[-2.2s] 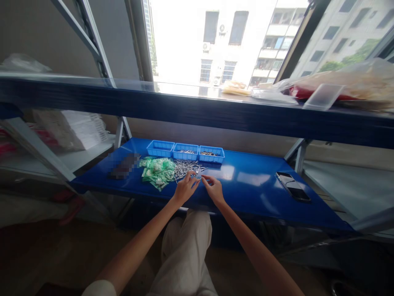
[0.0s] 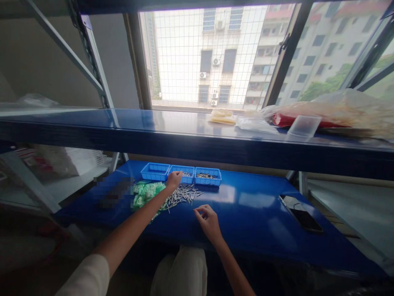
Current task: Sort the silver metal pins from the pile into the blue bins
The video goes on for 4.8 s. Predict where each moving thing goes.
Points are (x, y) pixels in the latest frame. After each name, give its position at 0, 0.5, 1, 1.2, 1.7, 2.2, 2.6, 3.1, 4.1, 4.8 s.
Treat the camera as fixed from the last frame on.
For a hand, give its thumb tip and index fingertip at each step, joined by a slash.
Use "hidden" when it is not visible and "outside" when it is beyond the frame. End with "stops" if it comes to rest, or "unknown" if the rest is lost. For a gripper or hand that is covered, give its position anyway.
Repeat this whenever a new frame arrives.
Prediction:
silver metal pin: hidden hidden hidden hidden hidden (197, 194) (198, 192) (200, 187) (205, 187) (193, 194)
left hand: (181, 171)/(182, 179) (198, 193)/(198, 194) (197, 206)/(201, 201) (191, 212)/(196, 205) (187, 215)/(191, 204) (182, 209)/(186, 197) (183, 203)/(187, 196) (184, 201)/(188, 199) (184, 197)/(186, 196) (190, 199)/(190, 197)
right hand: (196, 210)/(194, 213) (198, 206)/(197, 209) (198, 207)/(198, 208) (201, 206)/(202, 199) (198, 199)/(197, 192) (196, 194)/(197, 194) (198, 193)/(197, 192) (202, 186)/(201, 186) (206, 188)/(206, 185) (195, 195)/(194, 194)

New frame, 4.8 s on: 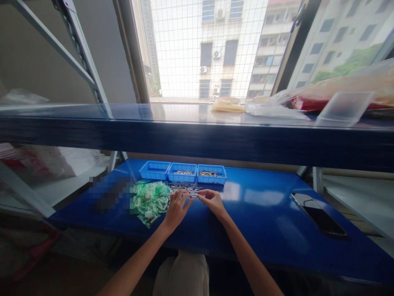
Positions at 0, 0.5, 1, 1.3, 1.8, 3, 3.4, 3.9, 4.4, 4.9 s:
silver metal pin: (196, 194) (189, 201) (193, 196) (193, 203) (194, 199) (192, 200) (196, 196) (197, 182) (182, 184) hidden
left hand: (192, 200)/(192, 198) (191, 201)/(191, 200) (190, 200)/(191, 198) (192, 202)/(191, 201) (191, 201)/(190, 199) (190, 201)/(191, 200) (190, 199)/(190, 199) (193, 200)/(191, 204) (199, 223)/(200, 221) (205, 243)/(204, 234)
right hand: (198, 195)/(197, 194) (192, 201)/(190, 199) (195, 199)/(194, 200) (192, 206)/(192, 205) (196, 200)/(194, 199) (194, 204)/(192, 203) (197, 198)/(195, 198) (197, 181)/(196, 180) (182, 186)/(182, 185) (172, 216)/(171, 211)

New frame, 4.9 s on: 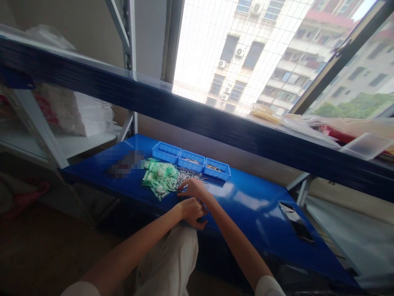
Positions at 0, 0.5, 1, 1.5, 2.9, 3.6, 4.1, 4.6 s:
silver metal pin: hidden (187, 184) (197, 182) stops
left hand: (205, 222)/(204, 216) (206, 214)/(200, 211) (200, 193)/(199, 196) (199, 186)/(199, 183) (196, 183)/(196, 184) (194, 183)/(195, 183) (197, 182)/(196, 182) (197, 182)/(198, 181)
right hand: (179, 195)/(178, 190) (189, 184)/(187, 184) (197, 184)/(195, 182) (200, 184)/(200, 184) (202, 182)/(201, 181) (199, 184)/(198, 183) (201, 182)/(201, 182) (199, 184)/(197, 184)

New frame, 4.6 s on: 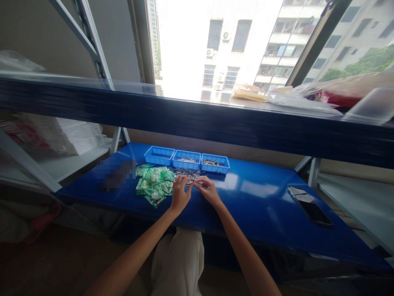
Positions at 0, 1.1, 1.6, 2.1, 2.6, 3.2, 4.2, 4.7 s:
silver metal pin: (193, 183) (197, 178) (203, 177) (191, 159) hidden hidden hidden hidden
left hand: (193, 182)/(194, 181) (192, 182)/(191, 182) (190, 183)/(190, 181) (188, 184)/(191, 182) (184, 183)/(187, 180) (188, 184)/(190, 183) (195, 183)/(195, 180) (194, 182)/(195, 182)
right hand: (195, 184)/(194, 184) (198, 180)/(197, 181) (202, 174)/(202, 176) (191, 160)/(191, 157) (193, 186)/(197, 177) (198, 180)/(195, 179) (200, 177)/(199, 173) (200, 178)/(199, 180)

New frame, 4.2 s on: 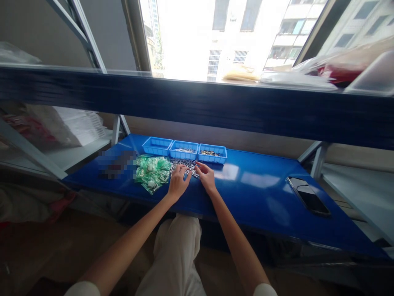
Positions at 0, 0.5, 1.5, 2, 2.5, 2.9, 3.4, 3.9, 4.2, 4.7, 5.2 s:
silver metal pin: (195, 165) (195, 166) (188, 172) (190, 171) (187, 172) (189, 171) (188, 171) (190, 167) (191, 166) (197, 163) (188, 152)
left hand: (190, 172)/(190, 169) (189, 171)/(190, 171) (187, 170)/(188, 169) (188, 172)/(190, 169) (186, 169)/(186, 167) (186, 171)/(186, 164) (182, 170)/(185, 164) (186, 171)/(189, 176) (185, 170)/(186, 171) (190, 174)/(190, 170) (188, 175)/(190, 172)
right hand: (195, 166)/(194, 163) (194, 167)/(194, 170) (188, 174)/(187, 174) (189, 172)/(188, 173) (187, 173)/(186, 174) (188, 174)/(185, 175) (188, 171)/(187, 172) (190, 167)/(190, 170) (190, 166)/(189, 168) (197, 164)/(194, 164) (188, 153)/(185, 151)

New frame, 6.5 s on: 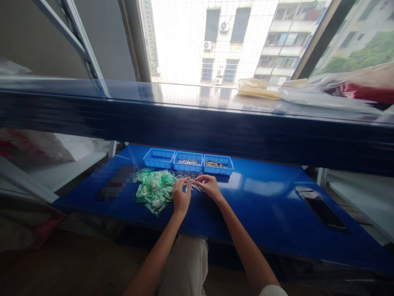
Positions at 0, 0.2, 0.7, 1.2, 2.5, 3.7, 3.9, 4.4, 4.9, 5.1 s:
right hand: (194, 181)/(194, 181) (193, 184)/(192, 182) (197, 179)/(195, 179) (197, 179)/(195, 180) (194, 185)/(194, 184) (197, 188)/(203, 181) (199, 186)/(202, 182) (196, 184)/(196, 182) (201, 179)/(200, 179) (201, 179)/(200, 178)

